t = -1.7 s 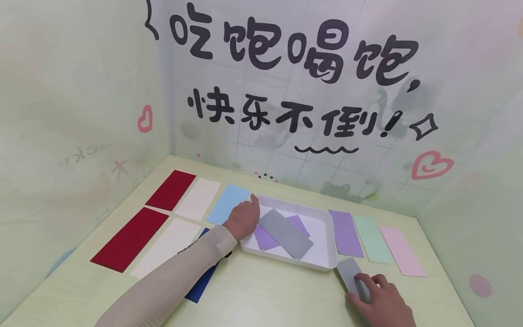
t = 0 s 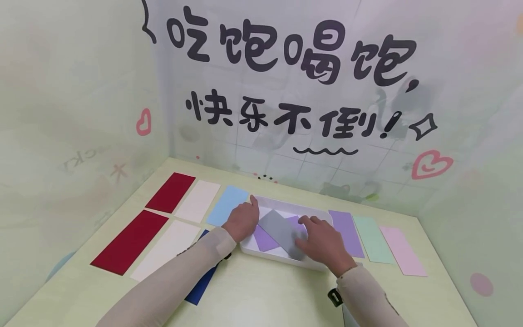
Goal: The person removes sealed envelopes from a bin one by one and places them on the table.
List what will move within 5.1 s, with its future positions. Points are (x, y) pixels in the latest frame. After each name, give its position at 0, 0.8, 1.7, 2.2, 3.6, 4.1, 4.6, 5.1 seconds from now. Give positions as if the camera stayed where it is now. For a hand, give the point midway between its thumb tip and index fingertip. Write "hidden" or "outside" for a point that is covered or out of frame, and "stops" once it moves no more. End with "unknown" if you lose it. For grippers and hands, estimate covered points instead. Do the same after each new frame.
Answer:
gray envelope: (284, 233) (278, 230) (287, 222) (320, 228) (386, 293) stops
right hand: (292, 231) (273, 237) (282, 231) (318, 238) (378, 300) (374, 290) (330, 247) (290, 231)

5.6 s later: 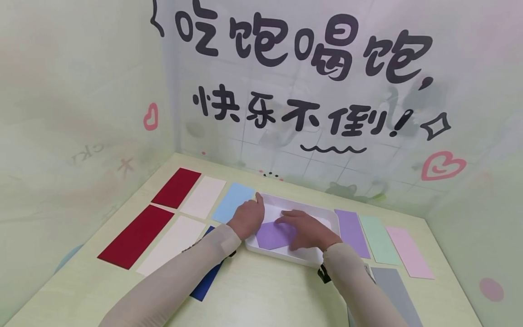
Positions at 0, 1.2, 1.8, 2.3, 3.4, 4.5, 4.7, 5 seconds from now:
purple envelope: (281, 234) (283, 234) (282, 232) (287, 230) (300, 227) (314, 224) (317, 225) (320, 226)
right hand: (277, 236) (277, 238) (277, 236) (282, 235) (295, 232) (309, 232) (311, 233) (314, 234)

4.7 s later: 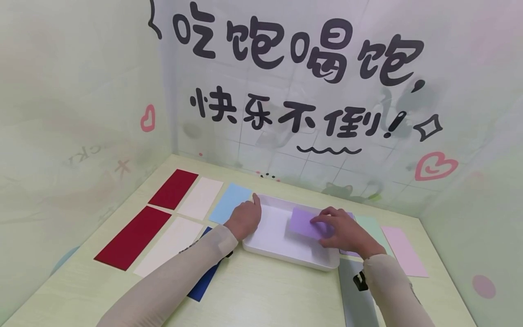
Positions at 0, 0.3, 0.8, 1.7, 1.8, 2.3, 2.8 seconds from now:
purple envelope: (313, 224) (316, 225) (323, 229) (349, 237) (353, 240) (372, 250) (401, 272)
right hand: (307, 232) (311, 234) (319, 236) (344, 246) (347, 249) (365, 256) (387, 270)

